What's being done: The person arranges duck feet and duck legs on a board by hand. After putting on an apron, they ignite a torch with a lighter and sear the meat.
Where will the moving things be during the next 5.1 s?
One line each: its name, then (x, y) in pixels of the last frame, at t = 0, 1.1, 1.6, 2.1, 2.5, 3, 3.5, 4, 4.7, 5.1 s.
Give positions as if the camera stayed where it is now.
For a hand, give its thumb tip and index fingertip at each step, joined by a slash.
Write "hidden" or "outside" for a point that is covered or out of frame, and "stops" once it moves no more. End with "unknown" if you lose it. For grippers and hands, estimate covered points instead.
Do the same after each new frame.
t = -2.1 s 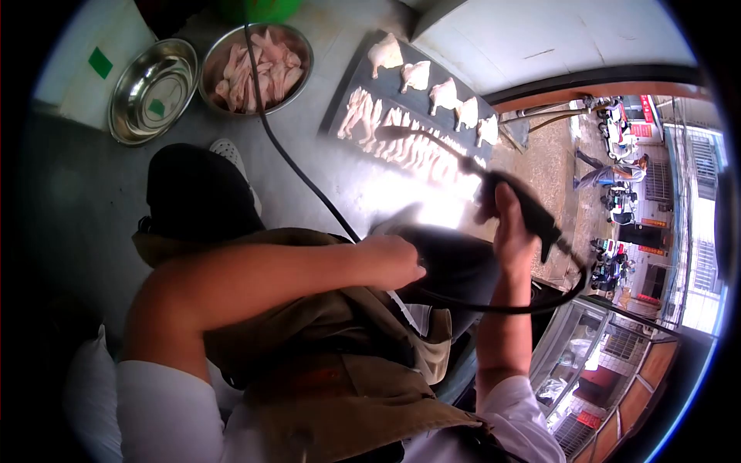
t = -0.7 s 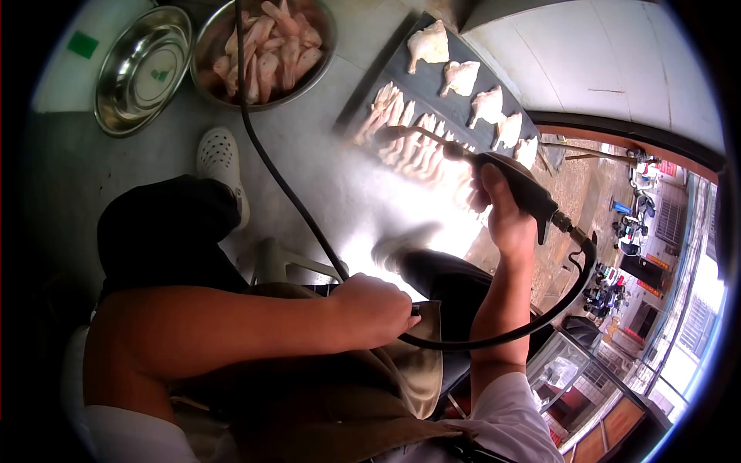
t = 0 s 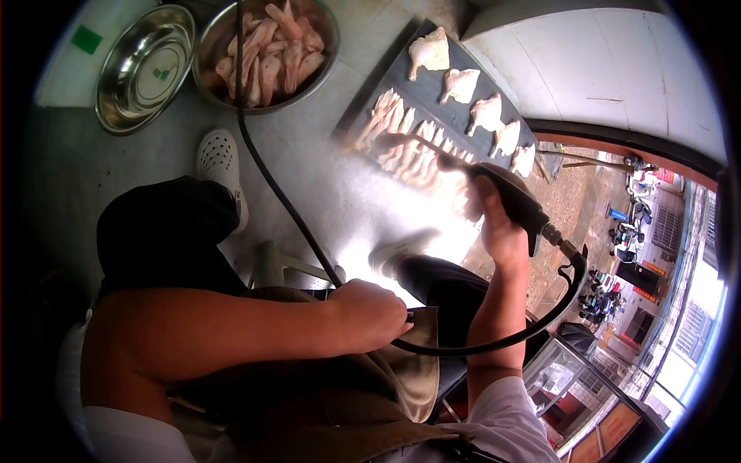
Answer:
gas torch with black handle and hose: (486, 176) (460, 173) (454, 173) (438, 171) (417, 172) (409, 170) (409, 163) (432, 117) (394, 57) (404, 84)
small white lighter: (409, 317) (398, 332) (396, 333) hidden hidden hidden hidden hidden (434, 314) (432, 333)
left hand: (409, 327)/(376, 327) (397, 341)/(361, 338) (393, 343)/(358, 339) (365, 350)/(357, 349) (359, 358)/(355, 354) (359, 361)/(357, 354) (367, 356)/(354, 355) (408, 357)/(369, 349) (437, 326)/(402, 327) (428, 347)/(399, 343)
right hand: (478, 179)/(476, 169) (451, 180)/(451, 165) (444, 183)/(444, 166) (426, 182)/(429, 165) (404, 184)/(411, 165) (393, 181)/(400, 162) (399, 172)/(401, 158) (435, 119)/(425, 125) (390, 54)/(394, 80) (400, 87)/(403, 105)

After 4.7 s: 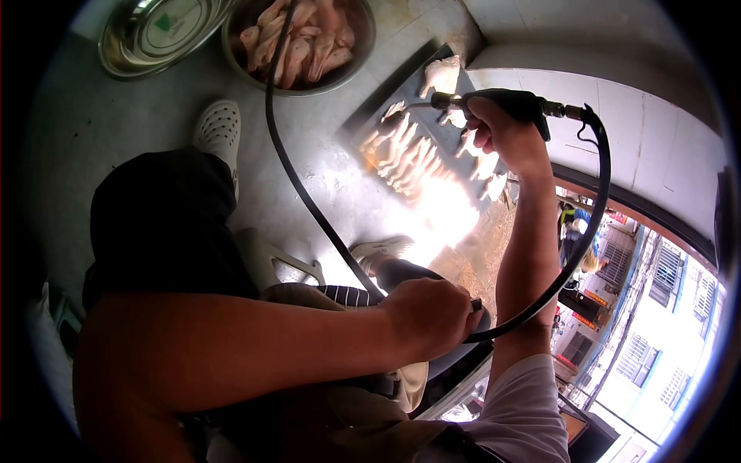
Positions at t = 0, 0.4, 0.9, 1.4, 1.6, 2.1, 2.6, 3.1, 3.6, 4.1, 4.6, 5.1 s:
gas torch with black handle and hose: (477, 102) (478, 125) (484, 158) (506, 210) (505, 235) (494, 252) (492, 258) (488, 255) (499, 242) (495, 248) (533, 296) (519, 308)
small white lighter: (476, 306) (464, 322) (451, 338) (438, 342) (433, 343) (424, 345) (417, 342) (415, 340) (415, 340) (412, 338) (407, 245) (398, 154)
left hand: (481, 314)/(445, 317) (463, 333)/(433, 332) (450, 350)/(419, 342) (447, 359)/(421, 351) (409, 354)/(402, 354) (418, 354)/(398, 345) (407, 347)/(392, 342) (404, 345)/(390, 340) (400, 344)/(387, 340) (402, 343)/(386, 339) (406, 261)/(395, 267) (402, 164)/(391, 156)
right hand: (476, 99)/(470, 119) (477, 127)/(469, 140) (480, 182)/(476, 162) (501, 213)/(493, 209) (501, 236)/(497, 227) (492, 254)/(487, 243) (490, 261)/(486, 250) (486, 260)/(482, 248) (496, 246)/(495, 235) (489, 252)/(486, 239) (534, 297)/(534, 289) (523, 314)/(521, 307)

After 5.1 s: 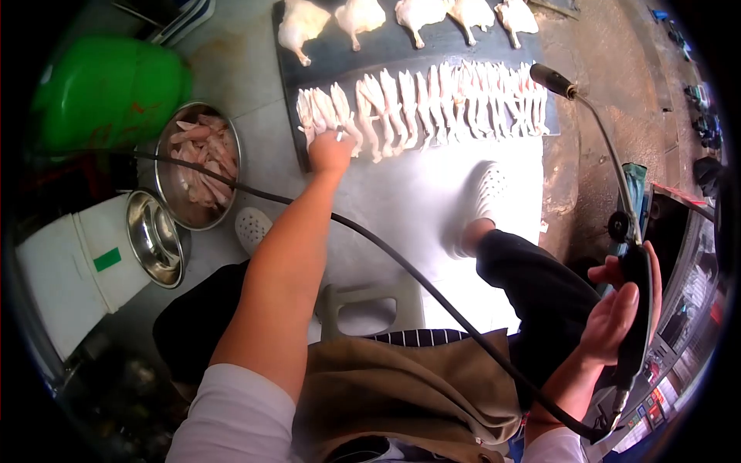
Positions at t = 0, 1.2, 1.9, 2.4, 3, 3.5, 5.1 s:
gas torch with black handle and hose: (633, 257) (507, 221) (564, 246) (554, 271) (550, 264) (530, 261) (435, 222)
small white lighter: (340, 135) (322, 251) (348, 152) (342, 159) (346, 157) (351, 169) (356, 346)
left hand: (353, 138)/(339, 143) (322, 261)/(309, 260) (358, 152)/(350, 160) (350, 155)/(348, 162) (354, 154)/(352, 160) (359, 163)/(358, 172) (332, 352)/(334, 353)
right hand: (638, 287)/(647, 239) (508, 234)/(498, 206) (565, 290)/(574, 215) (555, 312)/(563, 239) (546, 309)/(559, 239) (532, 298)/(534, 239) (426, 245)/(430, 214)

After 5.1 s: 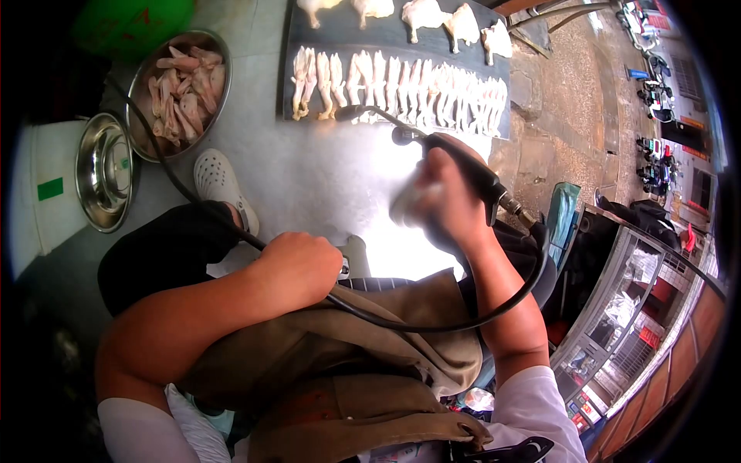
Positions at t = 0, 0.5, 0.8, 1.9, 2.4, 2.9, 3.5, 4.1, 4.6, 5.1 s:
gas torch with black handle and hose: (440, 145) (437, 136) (438, 135) (447, 141) (454, 145) (455, 112) (407, 68) (449, 94) (460, 113) (465, 116)
left hand: (318, 273)/(317, 277) (317, 275)/(313, 278) (316, 276)/(312, 279) (317, 280)/(313, 283) (323, 286)/(315, 292) (317, 289)/(314, 291) (325, 289)/(321, 293) (327, 288)/(322, 290) stops
right hand: (435, 157)/(432, 143) (433, 148)/(433, 134) (433, 145)/(434, 130) (442, 149)/(442, 133) (451, 150)/(445, 143) (452, 112)/(445, 118) (402, 64)/(397, 86) (444, 94)/(435, 107) (456, 117)/(451, 112) (463, 118)/(453, 128)

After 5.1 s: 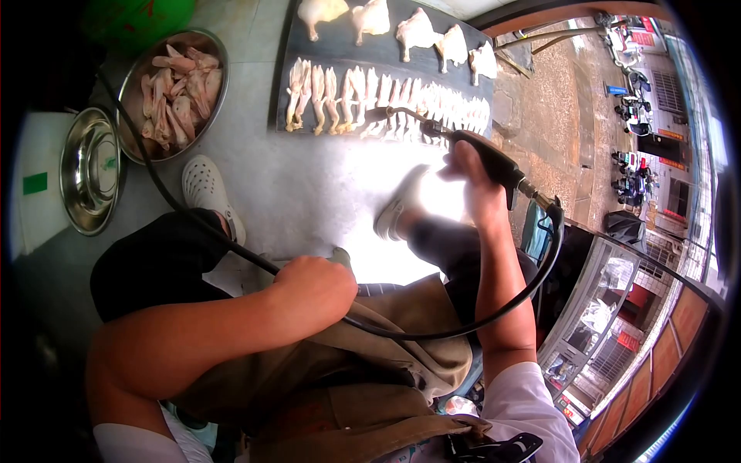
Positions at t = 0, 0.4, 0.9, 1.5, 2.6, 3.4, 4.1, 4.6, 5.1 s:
gas torch with black handle and hose: (463, 140) (464, 142) (475, 183) (474, 188) (471, 180) (544, 207) (557, 217) (552, 216) (536, 207)
small white lighter: hidden hidden hidden hidden (356, 286) (344, 129) (361, 106) (356, 103) (353, 106)
left hand: (331, 295)/(326, 296) (330, 295)/(325, 296) (337, 291)/(334, 293) (337, 286)/(333, 287) (333, 291)/(329, 292) (352, 137)/(339, 137) (367, 116)/(354, 114) (359, 119)/(357, 121) (358, 116)/(350, 115)
right hand: (463, 142)/(450, 149) (462, 146)/(456, 140) (477, 182)/(462, 180) (476, 189)/(463, 187) (468, 185)/(465, 172) (547, 217)/(542, 199) (570, 215)/(552, 216) (563, 220)/(550, 214) (551, 212)/(532, 205)

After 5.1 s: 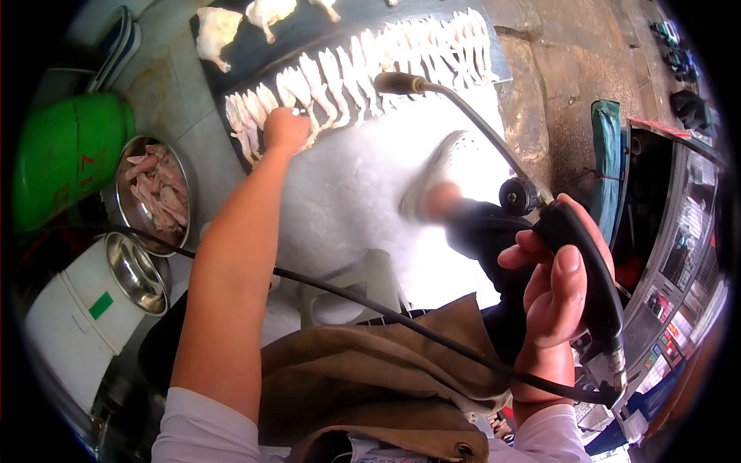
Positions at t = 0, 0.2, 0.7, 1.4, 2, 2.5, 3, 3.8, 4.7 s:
gas torch with black handle and hose: (556, 220) (574, 221) (584, 222) (591, 225) (514, 217) (447, 229) (442, 229) (458, 227) (448, 238)
small white lighter: (298, 112) (326, 124) (328, 138) (352, 131) (347, 275) (338, 334) (341, 336) (337, 336) (334, 343)
left hand: (308, 120)/(302, 122) (328, 127)/(319, 125) (337, 135)/(333, 142) (348, 134)/(343, 136) (350, 285)/(333, 283) (327, 341)/(318, 341) (315, 343)/(316, 342) (313, 343)/(314, 343) (307, 349)/(310, 348)
right hand: (576, 254)/(557, 198) (596, 255)/(574, 196) (610, 257)/(586, 200) (608, 261)/(592, 206) (518, 235)/(497, 205) (441, 243)/(430, 217) (436, 243)/(426, 215) (443, 251)/(442, 214) (432, 260)/(433, 224)

